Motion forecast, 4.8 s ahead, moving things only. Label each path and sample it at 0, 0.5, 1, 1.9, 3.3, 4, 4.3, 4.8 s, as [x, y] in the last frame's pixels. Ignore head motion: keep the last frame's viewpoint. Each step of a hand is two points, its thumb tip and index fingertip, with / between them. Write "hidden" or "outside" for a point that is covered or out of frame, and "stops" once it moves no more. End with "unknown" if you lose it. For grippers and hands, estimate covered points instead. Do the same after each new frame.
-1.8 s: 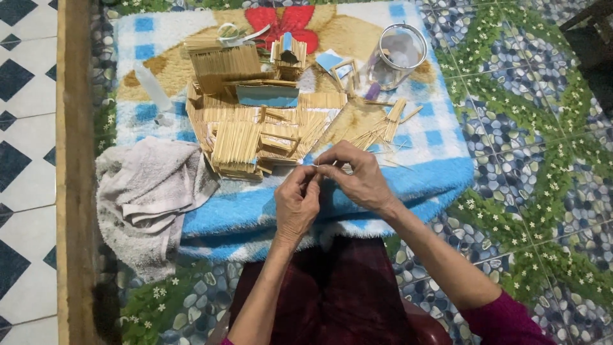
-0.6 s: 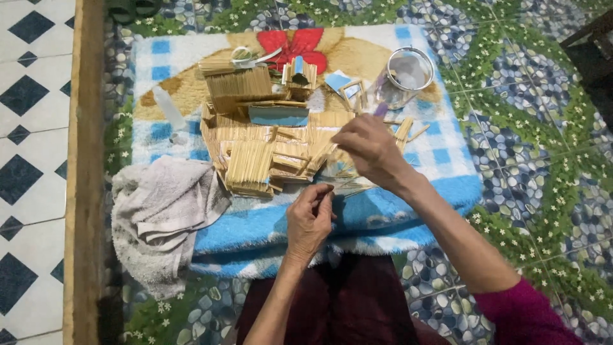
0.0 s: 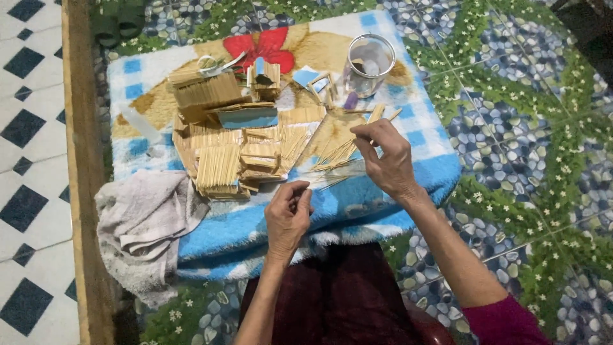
small bunch of toothpicks: [324, 169] [338, 163] [346, 156] [316, 171] [285, 184] stops
left hand: [308, 190]/[309, 185] [341, 172]/[333, 162] [340, 163]/[341, 162] [319, 171]/[322, 174] [288, 187]/[292, 189] stops
right hand: [356, 138]/[351, 132] [374, 163]/[379, 157] [378, 163]/[381, 157] [318, 153]/[319, 150] [287, 128]/[289, 126] [365, 117]/[369, 115] [414, 108]/[413, 115] [292, 139]/[293, 143]

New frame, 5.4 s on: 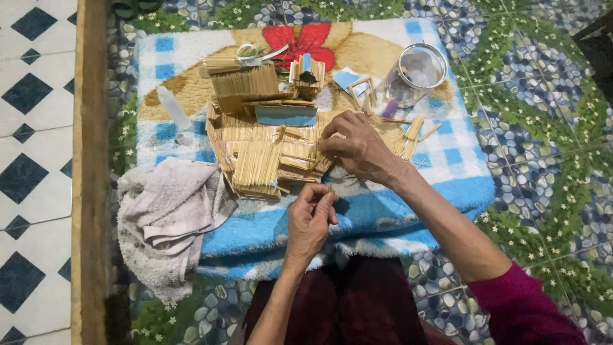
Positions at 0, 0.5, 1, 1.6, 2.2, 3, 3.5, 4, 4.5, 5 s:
single toothpick: hidden hidden [331, 190] [341, 189] [355, 175] [324, 155] hidden hidden hidden hidden
right hand: [323, 153]/[321, 152] outside [330, 190]/[335, 185] [345, 179]/[349, 175] [363, 172]/[363, 172] [328, 149]/[330, 146] [352, 181]/[347, 173] [340, 187]/[342, 185] [345, 131]/[347, 129] [330, 131]/[335, 130]

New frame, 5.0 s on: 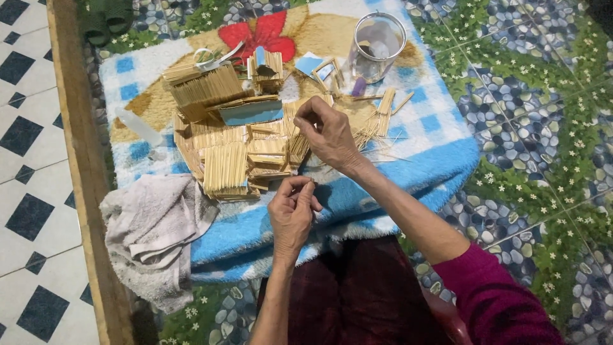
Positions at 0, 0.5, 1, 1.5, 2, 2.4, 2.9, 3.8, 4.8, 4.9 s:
left hand: [310, 183]/[313, 183] [310, 183]/[314, 184] [310, 182]/[314, 183] [310, 184]/[313, 183] [310, 185]/[314, 185] [310, 185]/[313, 185] [310, 184]/[312, 184] [308, 186]/[304, 183] [307, 185]/[301, 175] [307, 185]/[301, 176]
right hand: [294, 120]/[299, 118] [315, 115]/[317, 114] [305, 122]/[306, 126] [315, 126]/[316, 132] [308, 153]/[315, 154] [321, 135]/[319, 139] [310, 136]/[308, 135] [310, 182]/[309, 178] [290, 143]/[298, 149] [300, 138]/[300, 144]

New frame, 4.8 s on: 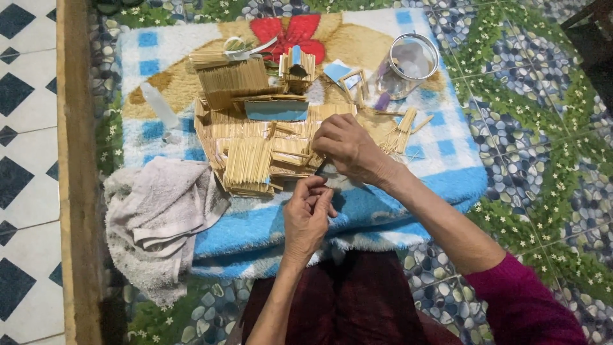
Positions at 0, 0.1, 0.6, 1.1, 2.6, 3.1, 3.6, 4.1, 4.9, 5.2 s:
small bunch of toothpicks: hidden hidden hidden hidden hidden hidden hidden [376, 157] [389, 148] [391, 146]
single toothpick: hidden hidden [329, 191] [334, 156] [410, 171] [335, 138] [335, 138] hidden hidden hidden
left hand: [329, 191]/[323, 180] [329, 191]/[323, 181] [330, 192]/[322, 181] [330, 189]/[321, 176] [370, 191]/[369, 180] [350, 189]/[348, 180] [347, 187]/[344, 178] [372, 186]/[365, 171] [382, 160]/[373, 159] [387, 149]/[376, 155]
right hand: [315, 147]/[323, 153] [327, 142]/[326, 149] [334, 192]/[332, 187] [339, 140]/[338, 139] [426, 174]/[422, 167] [360, 136]/[357, 139] [358, 129]/[348, 131] [432, 163]/[429, 159] [429, 172]/[431, 169] [431, 170]/[432, 168]

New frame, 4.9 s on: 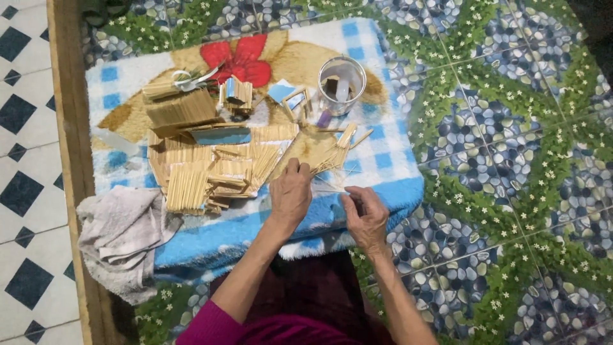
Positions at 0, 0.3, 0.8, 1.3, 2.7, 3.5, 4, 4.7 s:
small bunch of toothpicks: [317, 168] [313, 168] [285, 178] [272, 195] [256, 213] [257, 213] stops
left hand: [312, 178]/[303, 177] [309, 171]/[302, 175] [285, 174]/[286, 178] [269, 195]/[272, 202] [259, 212]/[266, 218] [261, 212]/[267, 217] [264, 213]/[267, 223] [263, 210]/[265, 212]
right hand: [342, 194]/[345, 190] [341, 192]/[344, 190] [329, 198]/[331, 198] [294, 178]/[287, 177] [262, 156]/[259, 161] [258, 165]/[259, 165] [261, 211]/[262, 202] [262, 199]/[264, 197]

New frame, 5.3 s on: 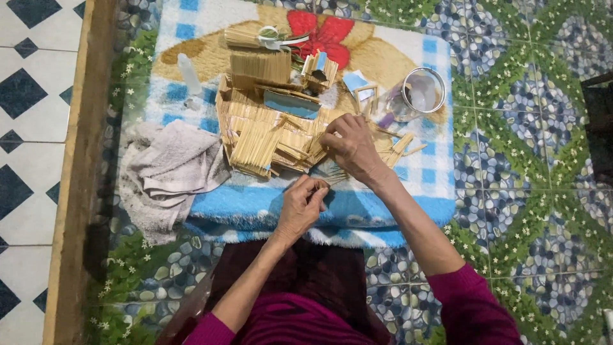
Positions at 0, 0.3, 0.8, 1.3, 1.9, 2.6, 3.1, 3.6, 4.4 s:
right hand: [325, 145]/[326, 147] [326, 141]/[326, 145] [340, 166]/[336, 166] [322, 188]/[322, 183] [327, 186]/[329, 182] [317, 147]/[320, 145] [328, 146]/[326, 150] [322, 186]/[323, 183] [332, 139]/[328, 139]

